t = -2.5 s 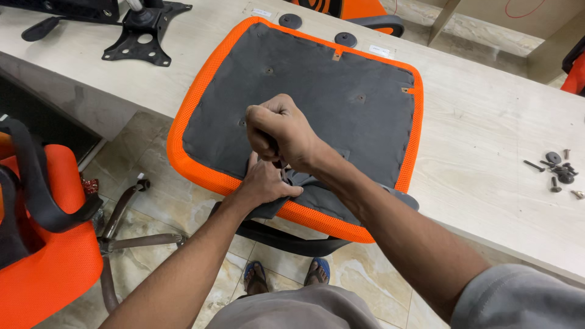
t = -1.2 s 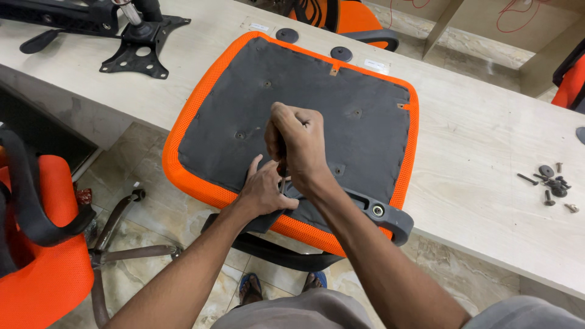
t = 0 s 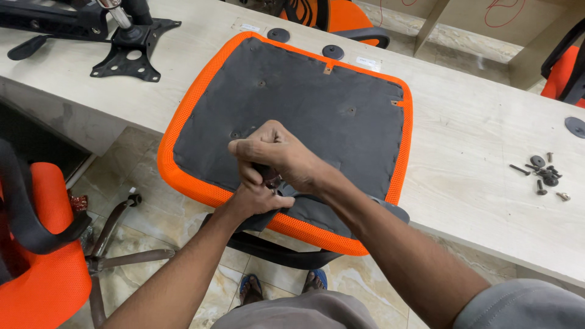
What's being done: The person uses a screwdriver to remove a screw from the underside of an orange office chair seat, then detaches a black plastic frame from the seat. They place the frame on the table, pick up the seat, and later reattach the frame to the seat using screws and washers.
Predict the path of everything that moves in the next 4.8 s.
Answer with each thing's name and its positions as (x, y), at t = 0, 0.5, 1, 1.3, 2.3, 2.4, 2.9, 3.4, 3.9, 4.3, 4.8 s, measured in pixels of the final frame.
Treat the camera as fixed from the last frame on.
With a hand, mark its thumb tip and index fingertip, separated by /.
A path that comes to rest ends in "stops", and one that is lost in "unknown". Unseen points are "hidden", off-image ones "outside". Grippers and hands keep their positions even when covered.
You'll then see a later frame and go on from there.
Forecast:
black-handled screwdriver: (269, 174) (276, 140) (266, 172) (260, 132) (294, 141) (288, 145) (281, 151) (277, 150) (297, 115) (322, 159) (384, 124)
orange chair seat with attached armrest: (291, 135) (295, 129) (295, 132) (296, 129) (300, 128) (299, 129) (298, 125) (297, 128) (298, 128) (299, 132) (308, 131)
left hand: (293, 201)/(292, 167) (300, 187)/(292, 154) (299, 196)/(287, 159) (295, 197)/(294, 174) (298, 197)/(292, 160) (297, 198)/(292, 163) (296, 197)/(289, 165) (296, 194)/(289, 166) (304, 192)/(294, 166) (314, 195)/(309, 170) (329, 191)/(325, 161)
right hand: (235, 145)/(260, 180) (252, 121)/(255, 161) (224, 157)/(264, 184) (226, 119)/(251, 157) (289, 91)/(284, 123) (275, 101)/(276, 135) (268, 97)/(271, 132) (263, 96)/(265, 133) (279, 94)/(272, 133) (343, 107)/(335, 138) (464, 80)/(443, 101)

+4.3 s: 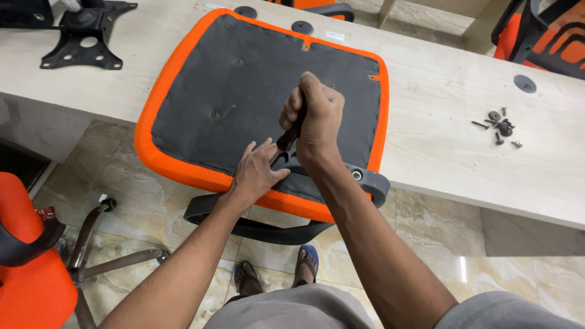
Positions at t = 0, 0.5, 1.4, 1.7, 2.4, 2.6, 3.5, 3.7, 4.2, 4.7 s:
black-handled screwdriver: (292, 133) (351, 93) (434, 128) (421, 127) (409, 118) stops
orange chair seat with attached armrest: (267, 110) (276, 107) (272, 99) (272, 99) (275, 100) (290, 107) (291, 109) (289, 100) (297, 89) (295, 90)
left hand: (288, 171)/(281, 147) (303, 166)/(296, 136) (381, 149)/(372, 113) (378, 149)/(369, 111) (369, 116)/(370, 106) (348, 111)/(349, 107) (286, 174)/(285, 183) (283, 162)/(276, 179) (264, 143)/(265, 154) (251, 140)/(255, 148)
right hand: (305, 73)/(301, 106) (420, 38)/(402, 62) (448, 135)/(435, 130) (412, 147)/(423, 136) (382, 110)/(395, 110) (387, 102)/(388, 111) (384, 101)/(383, 110) (383, 91)/(381, 103) (383, 93)/(385, 104) (375, 98)/(387, 107)

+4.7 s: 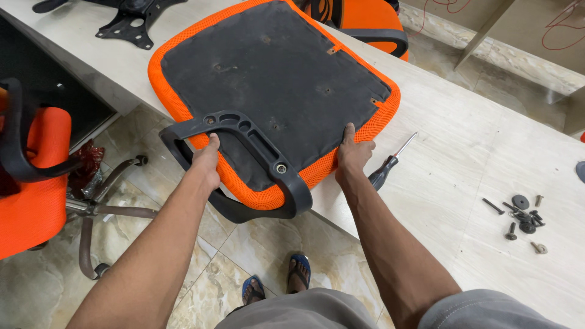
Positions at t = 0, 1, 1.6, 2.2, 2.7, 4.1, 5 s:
orange chair seat with attached armrest: (272, 99) (66, 10) stops
black plastic loop armrest: (9, 133) (9, 133) outside outside outside outside outside
left hand: (213, 134)/(222, 144) outside outside outside outside outside outside
right hand: (349, 127)/(367, 141) outside/(5, 178) outside outside outside (39, 30)/(49, 20) outside

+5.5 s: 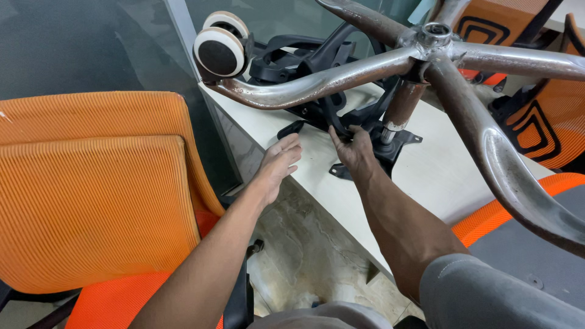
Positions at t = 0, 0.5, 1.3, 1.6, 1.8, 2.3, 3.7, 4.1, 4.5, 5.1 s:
black plastic loop armrest: (352, 82) (353, 94) (314, 93) (314, 93) (314, 93) (314, 93) (314, 93) (314, 93) hidden hidden
orange mesh backrest with black frame: (96, 215) (96, 215) (108, 177) (55, 206) (8, 209) (43, 243) outside outside outside hidden
left hand: (300, 149)/(295, 137) (277, 153)/(275, 146) (187, 216)/(178, 208) (155, 226)/(150, 214) (119, 248)/(108, 228) outside unknown
right hand: (352, 127)/(341, 129) (343, 137)/(335, 138) (173, 187)/(175, 179) (132, 228)/(137, 217) (71, 250)/(69, 231) outside outside outside outside outside

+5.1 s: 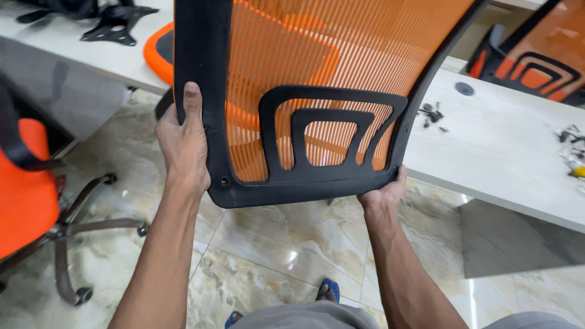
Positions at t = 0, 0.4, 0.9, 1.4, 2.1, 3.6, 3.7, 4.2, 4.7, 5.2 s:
orange mesh backrest with black frame: (311, 69) (517, 69) outside outside outside (569, 88) (569, 88) (569, 88) hidden hidden
left hand: (192, 87)/(205, 95) (386, 79)/(361, 89) (475, 93)/(462, 117) (489, 121)/(480, 141) (491, 128)/(487, 146) (354, 95)/(360, 98) (323, 92)/(330, 95) (208, 98)/(215, 106) (198, 104)/(202, 124) (191, 91)/(196, 108)
right hand: (403, 166)/(383, 145) (548, 181)/(538, 162) outside outside outside (452, 71)/(447, 64) (414, 69)/(408, 63) (311, 62)/(309, 58) (301, 56)/(316, 60) (293, 44)/(300, 65)

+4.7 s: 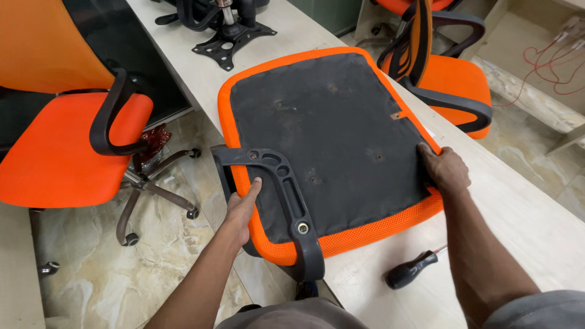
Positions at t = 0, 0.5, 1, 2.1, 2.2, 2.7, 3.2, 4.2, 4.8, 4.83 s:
orange chair seat with attached armrest: (329, 151) (338, 138) (326, 136) (94, 124) (84, 118) (65, 96) (60, 98) (48, 96) (24, 86) (22, 87)
left hand: (258, 178)/(259, 192) (259, 158)/(260, 172) (242, 143)/(240, 158) outside outside outside outside outside outside outside
right hand: (418, 147)/(440, 154) (414, 128)/(415, 149) (405, 135)/(406, 154) (202, 119)/(221, 139) (189, 112)/(208, 132) (168, 105)/(183, 129) (147, 112)/(170, 139) (137, 108)/(156, 133) (112, 109)/(132, 130) (112, 109)/(133, 130)

